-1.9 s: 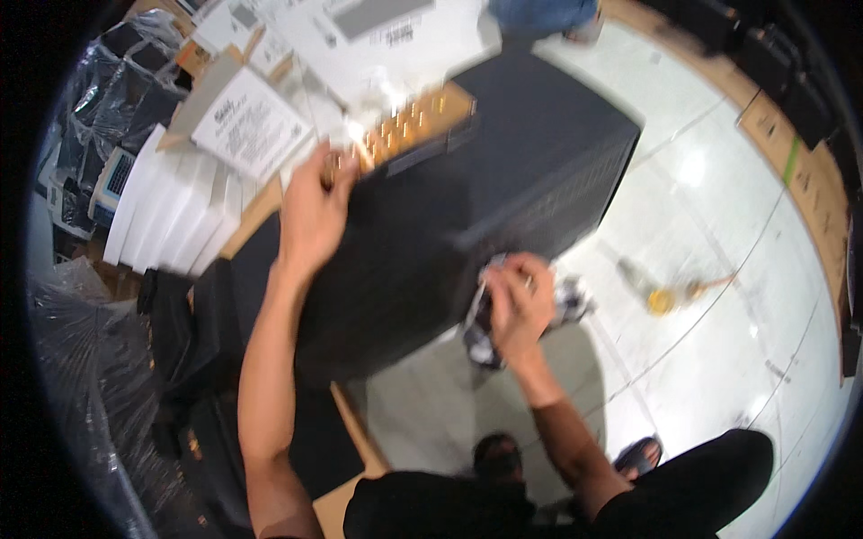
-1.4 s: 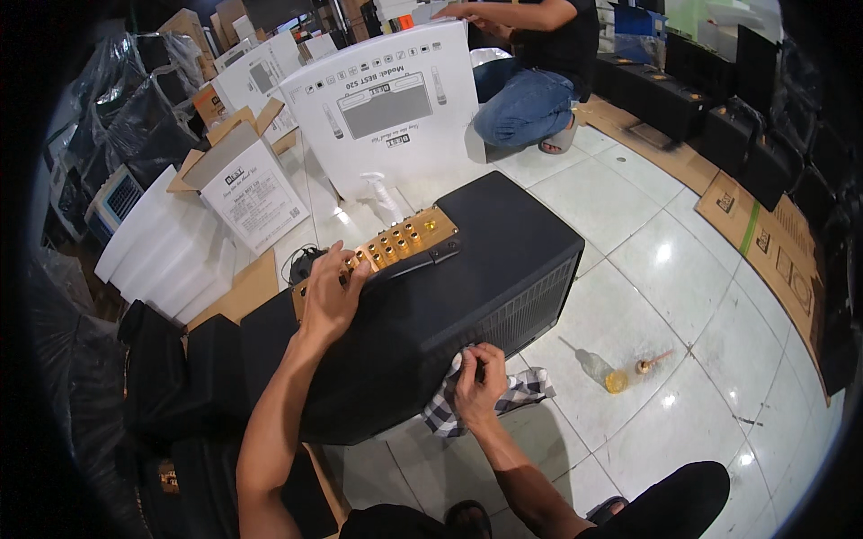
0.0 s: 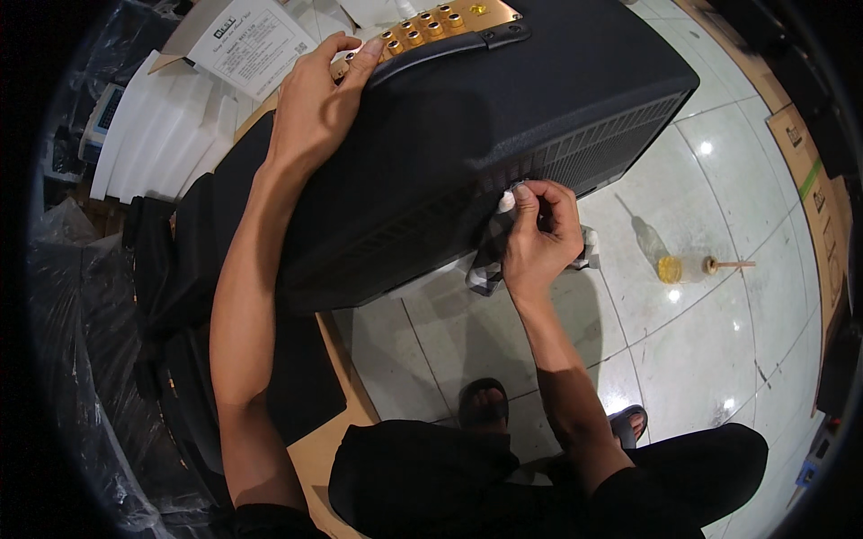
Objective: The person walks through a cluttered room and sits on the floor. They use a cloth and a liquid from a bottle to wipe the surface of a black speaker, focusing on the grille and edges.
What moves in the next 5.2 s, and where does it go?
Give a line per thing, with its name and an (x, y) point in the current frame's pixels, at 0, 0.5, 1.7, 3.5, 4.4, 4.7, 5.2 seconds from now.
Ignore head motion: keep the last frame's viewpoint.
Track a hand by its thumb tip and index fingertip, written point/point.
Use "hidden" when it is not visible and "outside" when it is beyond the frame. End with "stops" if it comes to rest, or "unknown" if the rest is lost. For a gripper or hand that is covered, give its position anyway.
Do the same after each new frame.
black and white checkered cloth: (496, 248) (557, 254) (570, 254) hidden (570, 255) stops
left hand: (377, 44)/(354, 50) (371, 69)/(352, 62) (381, 64)/(365, 54) stops
right hand: (516, 195)/(520, 194) (489, 215)/(492, 214) (507, 222)/(511, 219) unknown

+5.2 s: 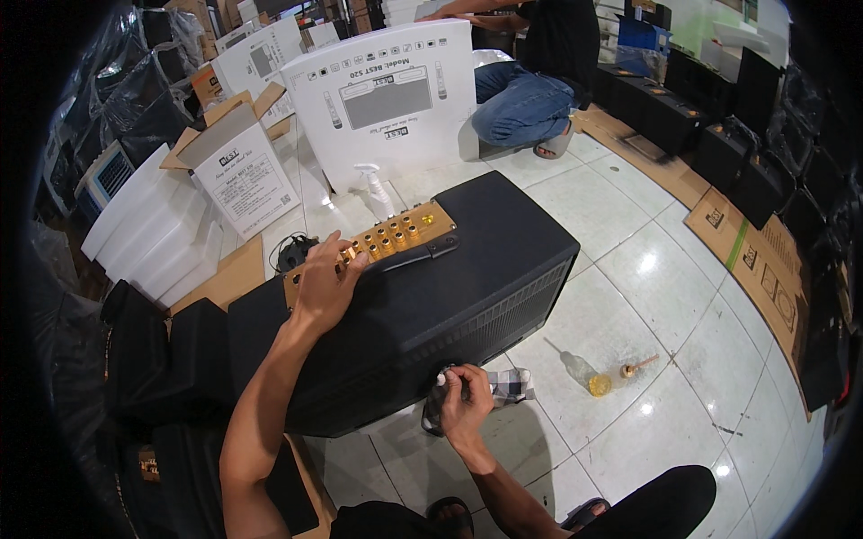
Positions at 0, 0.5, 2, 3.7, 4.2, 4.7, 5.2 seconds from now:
black and white checkered cloth: (500, 387) (500, 387) (500, 388) (445, 405) (436, 404) (445, 401) (431, 396)

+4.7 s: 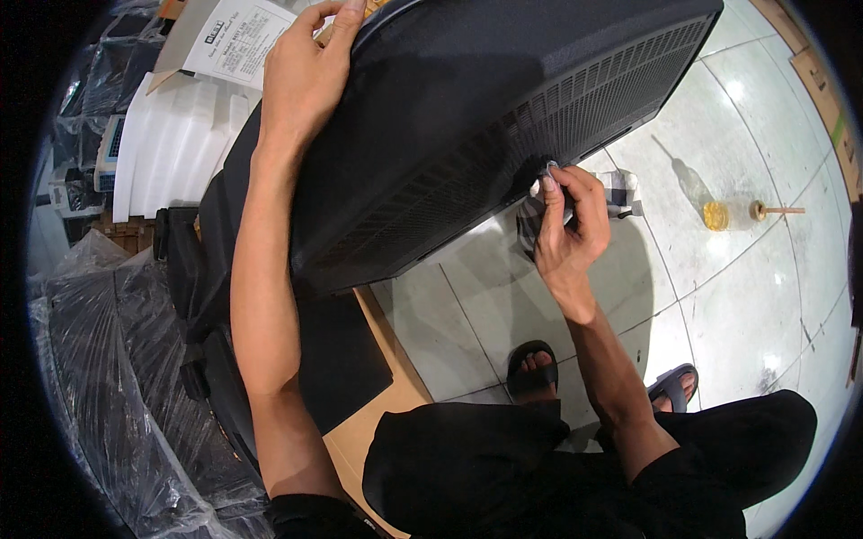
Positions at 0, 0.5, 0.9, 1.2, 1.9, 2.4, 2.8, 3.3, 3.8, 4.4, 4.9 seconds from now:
black and white checkered cloth: (535, 218) (515, 213) (511, 212) (513, 200) (521, 203) (507, 209) (513, 211) (516, 204) (531, 196) (540, 194) (534, 203)
left hand: (356, 2)/(339, 12) outside/(349, 7) outside/(341, 8) (363, 2)/(347, 12) outside/(344, 8) outside/(351, 7) outside/(346, 13) outside/(348, 11) outside/(353, 5) outside/(354, 5) (354, 2)/(343, 10)
right hand: (547, 180)/(554, 170) (534, 151)/(540, 146) (534, 150)/(538, 151) (527, 150)/(532, 148) (548, 142)/(549, 141) (526, 156)/(530, 153) (531, 153)/(539, 152) (535, 144)/(541, 145) (551, 132)/(557, 134) (566, 141)/(571, 133) (547, 147)/(556, 127)

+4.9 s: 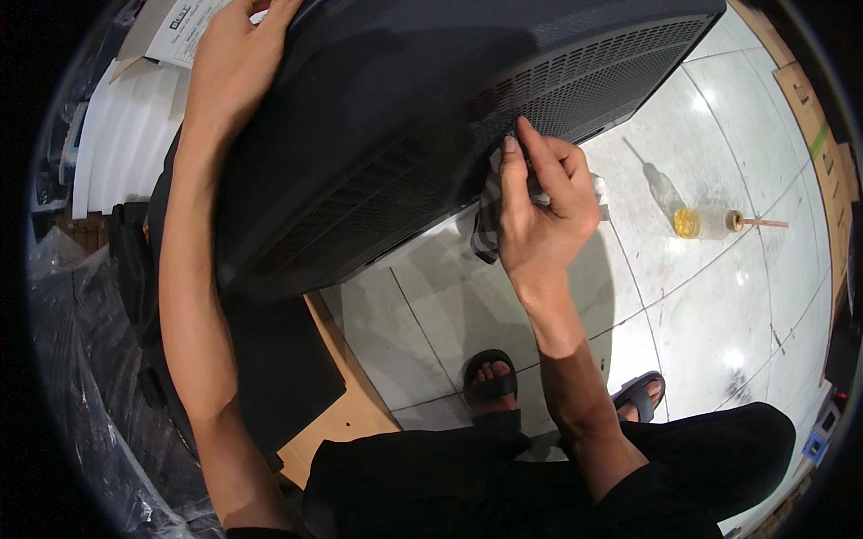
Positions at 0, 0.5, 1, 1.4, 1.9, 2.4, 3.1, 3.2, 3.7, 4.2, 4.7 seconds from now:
black and white checkered cloth: (491, 209) (491, 207) (493, 207) (486, 215) (491, 218) (488, 218) (491, 219) (490, 222) (494, 226) (495, 232) (499, 238)
right hand: (509, 146)/(520, 124) (511, 144)/(516, 126) (510, 145)/(522, 125) (505, 134)/(520, 129) (512, 139)/(526, 132) (506, 132)/(517, 130) (512, 133)/(524, 125) (513, 132)/(525, 126) (517, 140)/(527, 143) (508, 137)/(522, 130) (509, 142)/(523, 141)

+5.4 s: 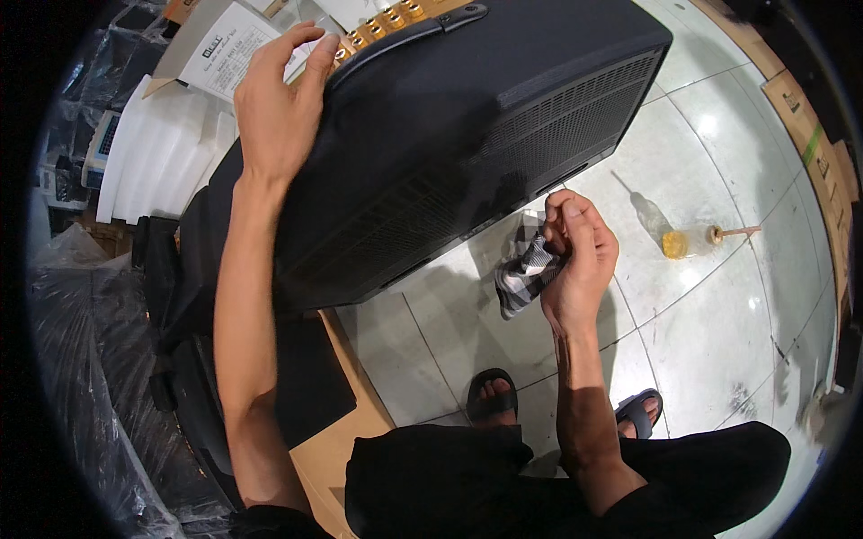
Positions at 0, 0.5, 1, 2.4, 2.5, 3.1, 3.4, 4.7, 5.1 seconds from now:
black and white checkered cloth: (531, 264) (558, 298) (543, 277) (490, 273) (512, 266) (541, 265) (519, 248) (473, 166) (446, 130)
large black speaker with gold control panel: (431, 141) (431, 141) (431, 141) (431, 141) (431, 141) (437, 197) (421, 186) (401, 115) (404, 113)
left hand: (338, 38)/(318, 24) (557, 243)/(562, 223) (506, 303)/(502, 312) (469, 297)/(460, 282) (412, 303)/(394, 276) (411, 41)/(375, 33) (399, 27)/(367, 36) outside outside
right hand: (570, 203)/(550, 197) (584, 235)/(563, 235) (589, 233)/(572, 229) (490, 267)/(494, 256) (513, 248)/(517, 242) (560, 225)/(552, 219) (536, 208)/(529, 202) (482, 110)/(485, 93) (442, 42)/(437, 25)

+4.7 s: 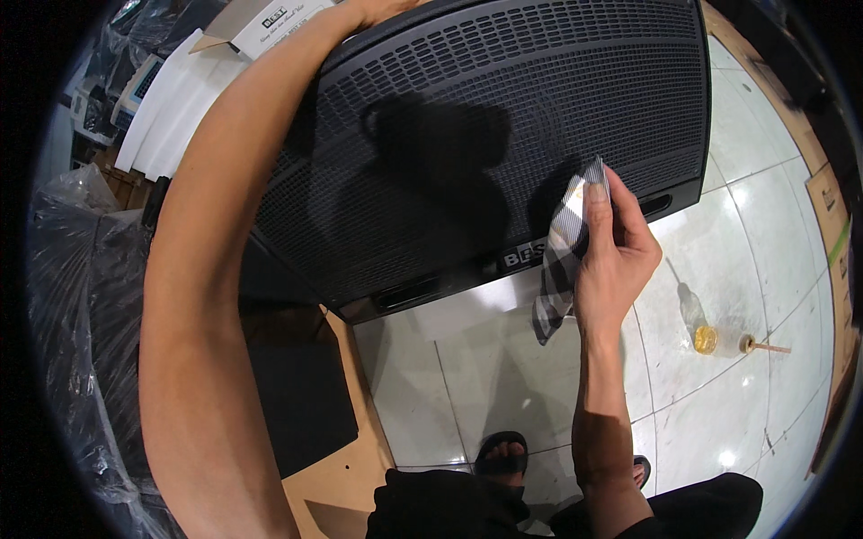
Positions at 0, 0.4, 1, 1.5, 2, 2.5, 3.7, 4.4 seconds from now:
black and white checkered cloth: (566, 249) (557, 208) (533, 258) (520, 277) (514, 284) (512, 290) (508, 278) (522, 275)
right hand: (593, 192)/(597, 170) (576, 102)/(576, 80) (530, 142)/(534, 91) (498, 158)/(524, 100) (510, 162)/(539, 107) (501, 169)/(527, 109) (513, 158)/(539, 98) (526, 147)/(555, 91)

